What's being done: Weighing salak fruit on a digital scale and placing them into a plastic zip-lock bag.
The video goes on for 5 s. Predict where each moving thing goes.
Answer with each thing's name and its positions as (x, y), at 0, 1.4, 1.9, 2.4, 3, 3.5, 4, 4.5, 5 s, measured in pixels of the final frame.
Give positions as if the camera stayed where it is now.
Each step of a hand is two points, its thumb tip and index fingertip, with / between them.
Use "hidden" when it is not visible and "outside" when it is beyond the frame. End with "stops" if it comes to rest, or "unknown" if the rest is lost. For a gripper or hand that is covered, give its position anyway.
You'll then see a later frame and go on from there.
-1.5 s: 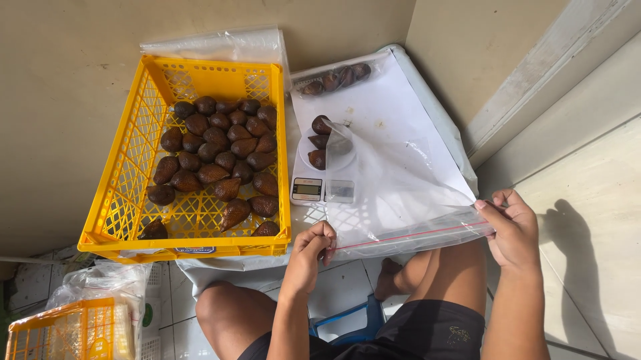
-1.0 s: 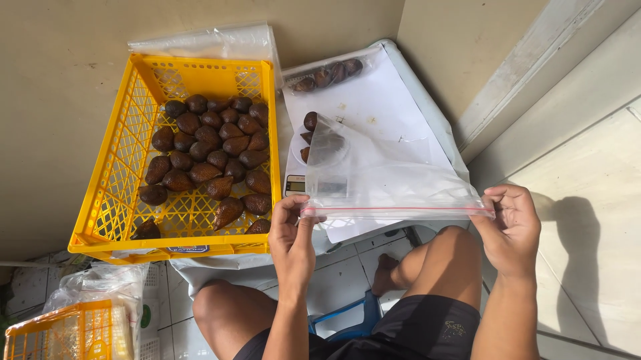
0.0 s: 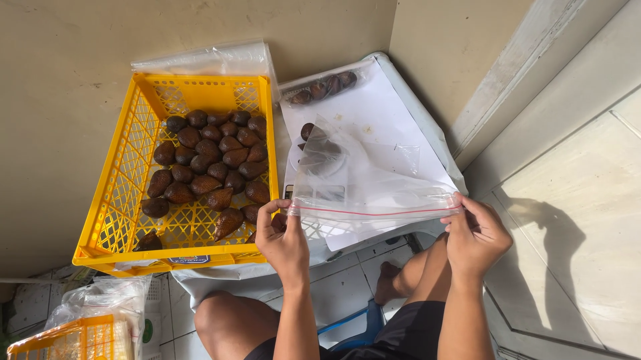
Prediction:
clear zip-lock bag with red seal: (366, 185) (371, 185) (363, 184) (370, 181) (383, 198) (374, 208) (358, 209) (370, 201) (388, 199)
left hand: (293, 211)/(291, 206) (283, 213)/(280, 201) (277, 214)/(266, 205) (295, 208)/(293, 198) (314, 225)/(318, 230) (299, 224)/(295, 217) (264, 225)/(261, 205) (279, 217)/(271, 212) (301, 209)/(297, 206)
right hand: (458, 201)/(459, 196) (479, 200)/(475, 193) (468, 195)/(477, 200) (469, 198)/(468, 195) (461, 198)/(473, 200) (454, 228)/(471, 206) (443, 239)/(462, 214) (487, 214)/(477, 195) (480, 199)/(486, 196)

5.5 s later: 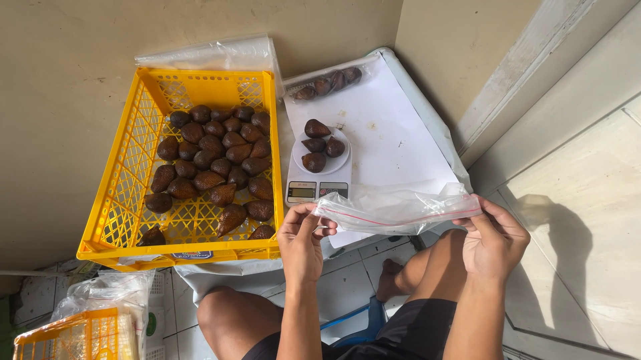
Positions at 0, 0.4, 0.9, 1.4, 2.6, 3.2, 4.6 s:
clear zip-lock bag with red seal: (397, 208) (396, 221) (401, 204) (387, 203) (375, 186) (379, 188) (394, 216)
left hand: (317, 211)/(318, 208) (312, 234)/(309, 247) (325, 226)/(317, 215) (285, 210)/(283, 209) (313, 221)/(313, 209) (322, 222)/(325, 220) (324, 236)/(309, 230)
right hand: (471, 207)/(478, 198) (492, 226)/(512, 235) (483, 210)/(489, 194) (490, 204)/(489, 198) (437, 215)/(440, 203) (443, 220)/(441, 204) (459, 238)/(480, 217)

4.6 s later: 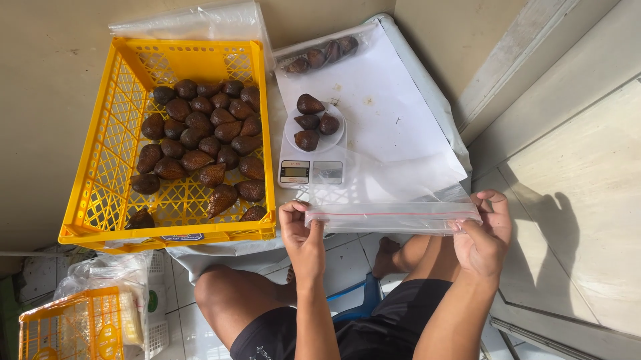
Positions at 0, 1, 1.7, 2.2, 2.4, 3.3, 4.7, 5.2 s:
clear zip-lock bag with red seal: (391, 198) (389, 181) (398, 185) (394, 221) (395, 210) (395, 215) (391, 194) (385, 225)
left hand: (318, 219)/(302, 213) (315, 207)/(313, 193) (328, 213)/(328, 205) (312, 235)/(308, 226) (317, 237)/(305, 224) (319, 224)/(306, 212) (322, 217)/(322, 207) (299, 246)/(291, 253)
right hand: (458, 221)/(481, 199) (468, 204)/(468, 191) (464, 201)/(470, 190) (477, 224)/(489, 220) (497, 225)/(498, 218) (460, 216)/(475, 196) (466, 202)/(473, 188) (468, 222)/(473, 219)

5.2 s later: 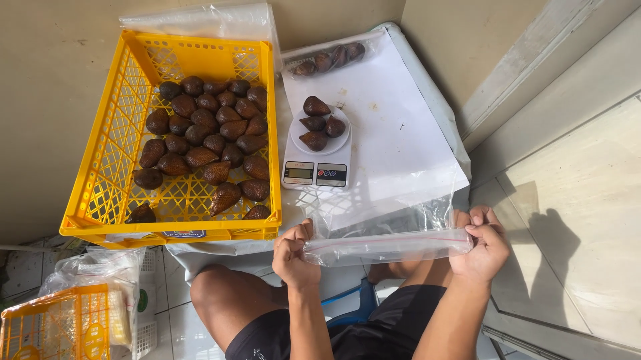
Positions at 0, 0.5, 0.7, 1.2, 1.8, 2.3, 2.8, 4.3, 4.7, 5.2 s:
clear zip-lock bag with red seal: (389, 228) (387, 205) (386, 204) (373, 196) (400, 187) (405, 192) (400, 208) (381, 198) (389, 196) (380, 194)
left hand: (303, 247)/(295, 253) (302, 224)/(307, 221) (306, 221)/(312, 220) (290, 230)/(289, 226) (309, 228)/(309, 222) (318, 213)/(328, 210) (312, 214)/(322, 209) (294, 211)/(287, 225) (305, 209)/(296, 217) (292, 216)/(288, 207)
right hand: (470, 228)/(475, 226) (468, 213)/(473, 206) (468, 209)/(470, 202) (460, 226)/(461, 190) (467, 208)/(464, 209) (466, 210)/(468, 207) (468, 218)/(467, 223) (445, 207)/(469, 209) (463, 201)/(473, 227) (469, 205)/(475, 206)

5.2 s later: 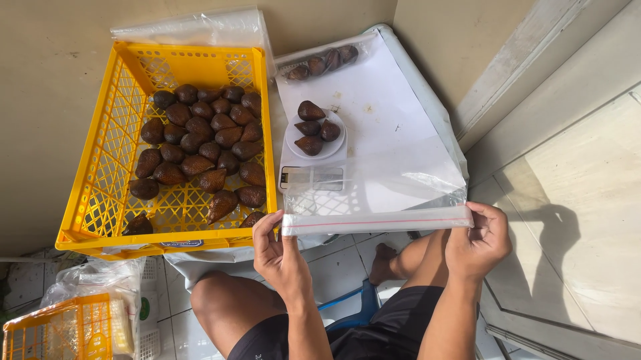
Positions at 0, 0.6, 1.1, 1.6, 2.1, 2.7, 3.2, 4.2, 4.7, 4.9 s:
clear zip-lock bag with red seal: (376, 198) (386, 198) (384, 201) (382, 226) (383, 225) (385, 212) (381, 220) (390, 213) (386, 220) (387, 220)
left hand: (287, 223)/(282, 215) (304, 222)/(304, 210) (310, 225)/(314, 219) (292, 246)/(294, 253) (289, 237)/(298, 227) (311, 222)/(307, 211) (299, 218)/(307, 218) (308, 224)/(311, 218) (303, 221)/(309, 220) (305, 231)/(303, 221)
right hand: (465, 206)/(471, 208) (466, 211)/(469, 196) (462, 227)/(459, 222) (477, 227)/(483, 247) (480, 226)/(462, 214) (455, 211)/(447, 196) (462, 205)/(452, 212) (474, 214)/(469, 200) (461, 215)/(461, 205) (475, 225)/(466, 223)

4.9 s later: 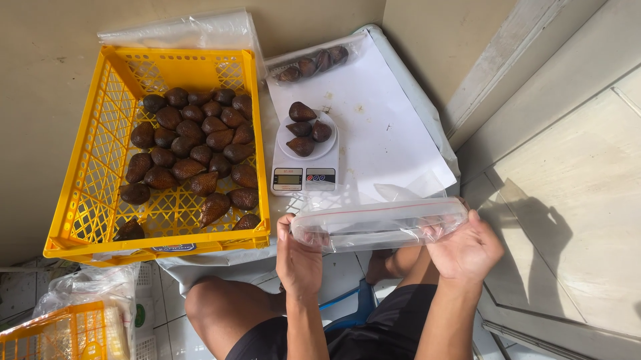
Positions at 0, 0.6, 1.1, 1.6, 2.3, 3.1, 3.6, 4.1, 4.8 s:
clear zip-lock bag with red seal: (379, 218) (392, 196) (371, 198) (370, 191) (375, 185) (371, 237) (377, 231) (374, 222) (368, 217)
left hand: (298, 231)/(295, 222) (301, 234)/(298, 228) (282, 217)/(274, 236) (290, 221)/(283, 215) (294, 221)/(299, 211) (285, 250)/(283, 261) (282, 235)/(288, 235) (296, 230)/(289, 222) (280, 225)/(276, 221)
right hand: (466, 221)/(456, 218) (483, 204)/(491, 198) (458, 198)/(472, 215) (448, 211)/(455, 192) (455, 206)/(454, 194) (461, 228)/(465, 239) (464, 226)/(460, 225) (442, 227)/(448, 199) (450, 203)/(452, 210)

